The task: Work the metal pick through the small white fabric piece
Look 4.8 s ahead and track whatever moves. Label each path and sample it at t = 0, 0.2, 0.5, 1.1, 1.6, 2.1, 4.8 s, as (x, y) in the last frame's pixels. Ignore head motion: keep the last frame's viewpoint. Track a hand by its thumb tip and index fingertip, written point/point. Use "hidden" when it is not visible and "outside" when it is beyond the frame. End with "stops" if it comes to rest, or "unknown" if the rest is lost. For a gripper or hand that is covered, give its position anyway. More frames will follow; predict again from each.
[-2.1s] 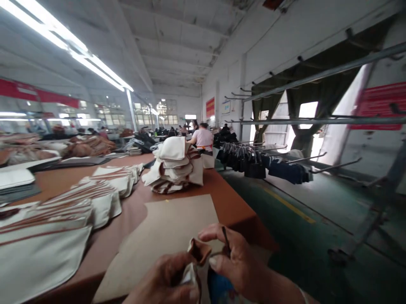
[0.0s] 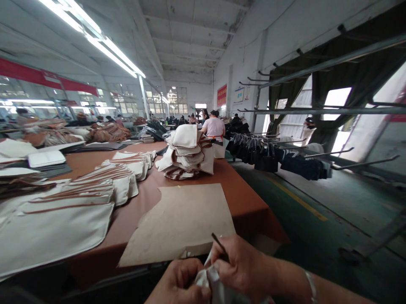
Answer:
thin metal pick: (219, 245) (222, 239) (221, 243) (219, 248) (221, 252) (222, 250) (240, 253)
small white fabric piece with brown trim: (213, 283) (218, 282) (217, 284) (212, 287) (214, 290) (219, 297) (231, 300)
right hand: (219, 270)/(213, 273) (222, 271)/(217, 274) (222, 270)/(218, 274) (211, 282)/(214, 280) (213, 281)/(211, 279) (214, 286)/(218, 284) (234, 295)/(230, 285)

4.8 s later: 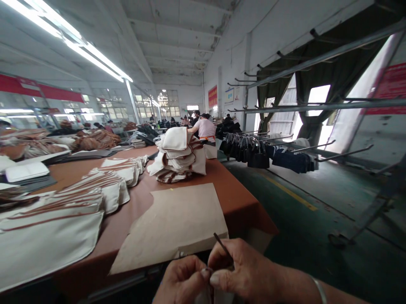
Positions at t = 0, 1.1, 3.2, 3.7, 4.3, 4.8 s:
thin metal pick: (222, 245) (215, 243) hidden hidden (211, 247) (210, 239)
small white fabric piece with brown trim: (213, 289) (211, 288) hidden hidden (187, 295) (200, 278)
left hand: (209, 271)/(206, 287) (207, 274)/(198, 284) (205, 259)/(203, 255) unknown
right hand: (215, 284)/(212, 275) (210, 273)/(207, 273) unknown

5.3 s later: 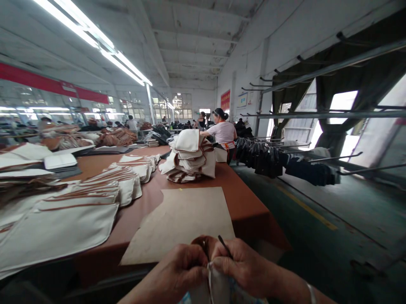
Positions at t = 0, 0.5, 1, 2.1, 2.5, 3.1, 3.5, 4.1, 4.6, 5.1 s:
thin metal pick: (225, 247) (222, 246) (221, 243) (228, 246) (230, 252) (229, 253) (232, 251) (230, 253) (229, 254) (231, 257)
small white fabric piece with brown trim: (214, 281) (214, 285) (214, 286) (221, 289) (214, 288) (218, 292) (215, 292) (220, 294) (215, 294) (221, 298)
left hand: (209, 275)/(205, 281) (208, 274)/(204, 282) (217, 274)/(206, 284) (199, 276)/(206, 281) (211, 280)/(205, 287) (214, 279)/(201, 293) (199, 270)/(199, 283) (203, 280)/(210, 285) (198, 268)/(201, 281) (220, 295)/(212, 298)
right hand: (212, 266)/(223, 273) (214, 276)/(216, 275) (216, 275)/(213, 273) (217, 281)/(214, 281) (220, 295)/(214, 289) (219, 290)/(215, 287) (222, 285)/(216, 283) (222, 288)/(212, 286) (219, 293)/(216, 295) (220, 293)/(220, 287)

